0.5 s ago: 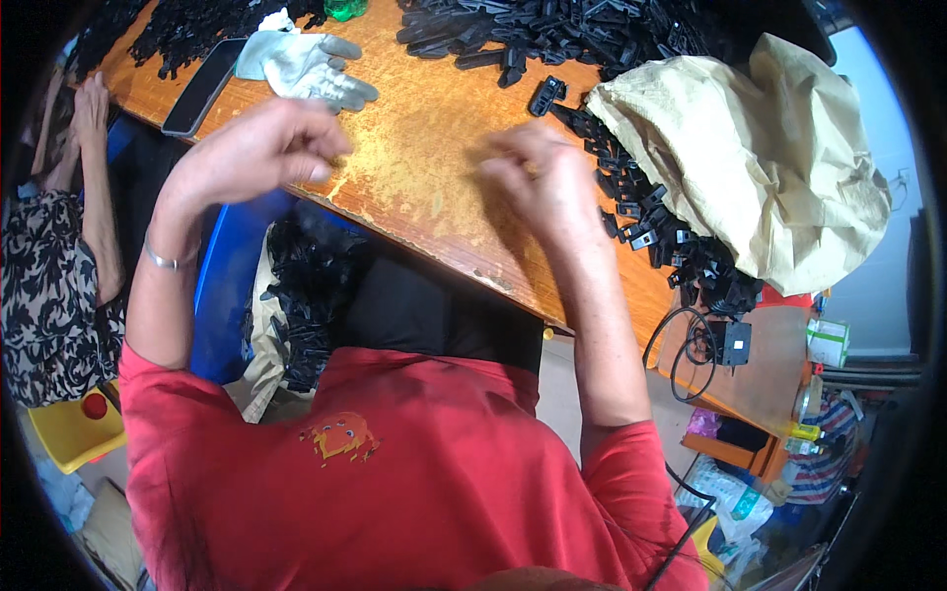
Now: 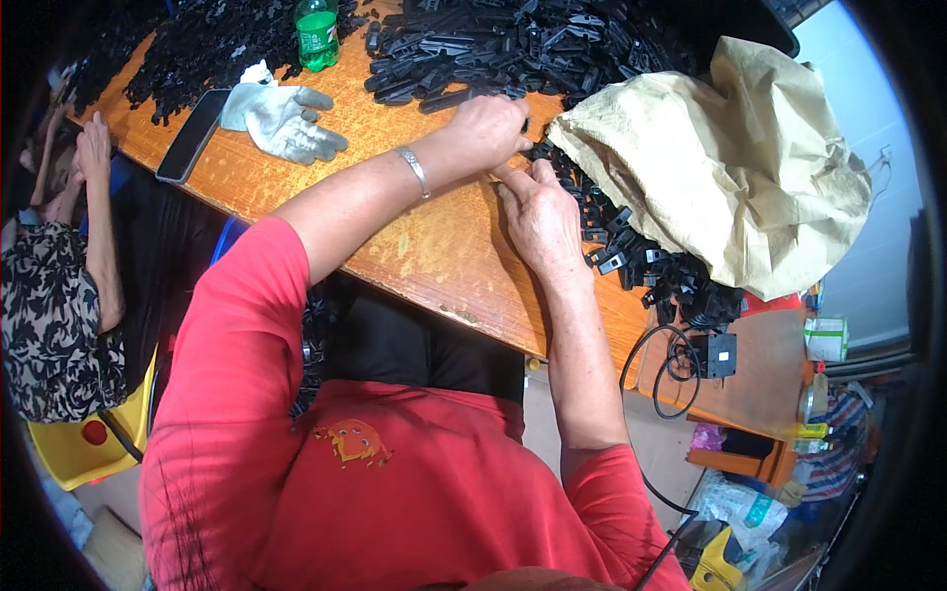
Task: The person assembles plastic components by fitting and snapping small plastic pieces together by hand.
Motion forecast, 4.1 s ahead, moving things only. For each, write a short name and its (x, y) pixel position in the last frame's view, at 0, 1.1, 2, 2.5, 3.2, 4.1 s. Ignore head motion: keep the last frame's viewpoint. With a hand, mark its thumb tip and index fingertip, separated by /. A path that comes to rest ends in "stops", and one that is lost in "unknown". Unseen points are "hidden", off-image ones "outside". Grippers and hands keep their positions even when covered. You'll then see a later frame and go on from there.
black plastic clip body: (524, 126) (419, 193) hidden hidden hidden hidden
black plastic clip body: (469, 104) (469, 104) (469, 104) (480, 130) (448, 157) hidden
small black plastic clip piece: hidden hidden hidden (529, 143) (515, 165) (556, 163)
left hand: (523, 147)/(512, 121) (418, 199)/(429, 156) (336, 180)/(349, 157) (468, 134)/(466, 124) (433, 163)/(427, 145) (482, 162)/(482, 147)
right hand: (502, 193)/(504, 176) (460, 206)/(468, 187) (490, 173)/(495, 156) (526, 154)/(533, 132) (510, 153)/(523, 159) (552, 156)/(553, 150)

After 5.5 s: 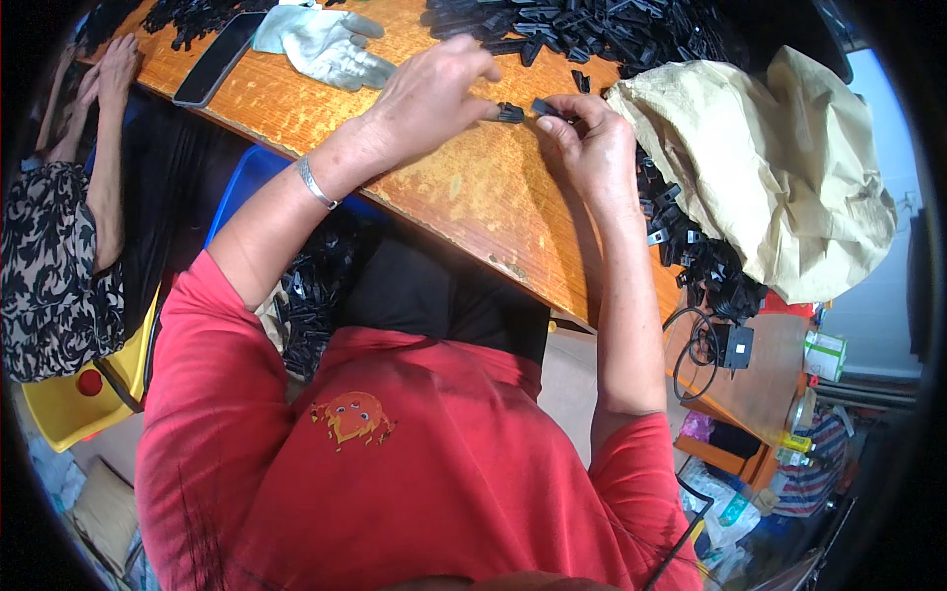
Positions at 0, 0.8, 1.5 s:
black plastic clip body: (507, 112) (486, 105) hidden
small black plastic clip piece: (543, 108) (503, 106) hidden
left hand: (487, 103)/(490, 76) (477, 113)/(471, 101) (472, 31)/(471, 6)
right hand: (538, 125)/(549, 106) (501, 117)/(502, 100) (554, 169)/(569, 144)

